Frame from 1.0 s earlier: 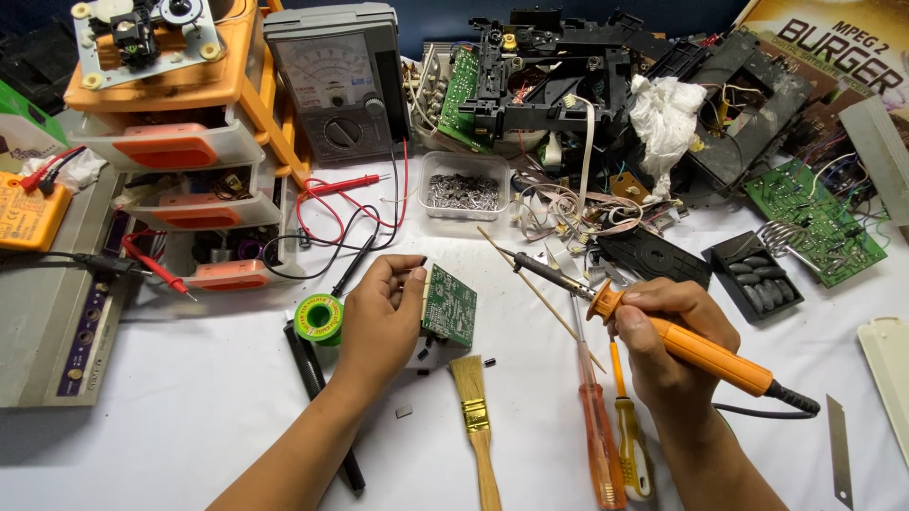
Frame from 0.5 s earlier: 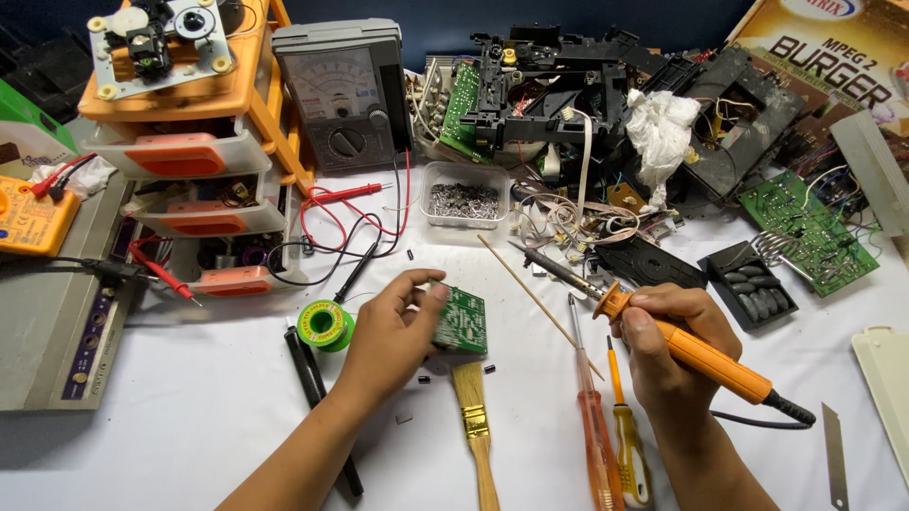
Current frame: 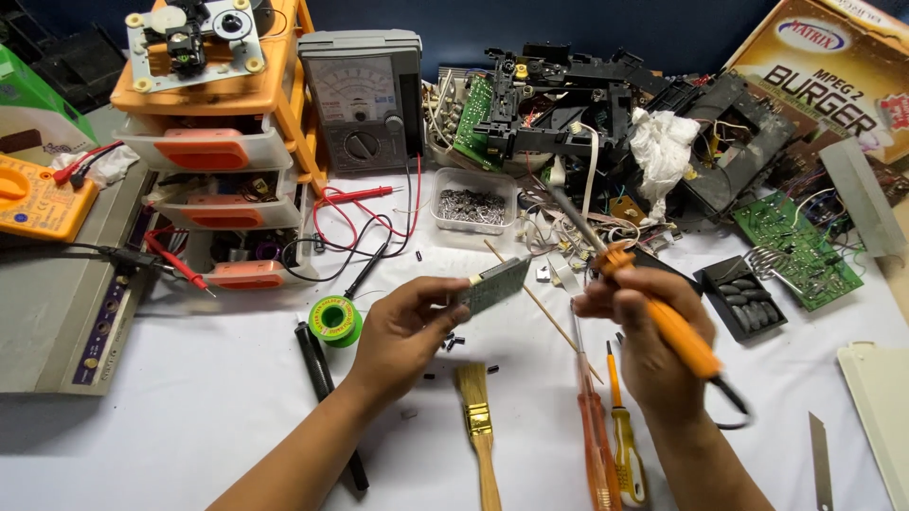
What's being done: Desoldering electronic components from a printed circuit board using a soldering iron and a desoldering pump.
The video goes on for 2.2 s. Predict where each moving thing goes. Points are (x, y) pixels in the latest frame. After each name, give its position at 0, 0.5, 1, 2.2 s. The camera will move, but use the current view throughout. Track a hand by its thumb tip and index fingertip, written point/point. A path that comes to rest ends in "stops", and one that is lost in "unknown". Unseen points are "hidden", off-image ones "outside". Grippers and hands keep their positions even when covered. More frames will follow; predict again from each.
small green circuit board: (496, 285) (527, 311) (531, 301) (528, 301)
orange-handled soldering iron: (639, 291) (613, 260) (634, 269) (636, 261)
left hand: (464, 313)/(466, 286) (496, 375)/(513, 366) (488, 345)/(498, 345) (484, 340)/(491, 342)
right hand: (628, 296)/(621, 278) (582, 274)/(601, 245) (588, 298)/(625, 266) (584, 290)/(633, 260)

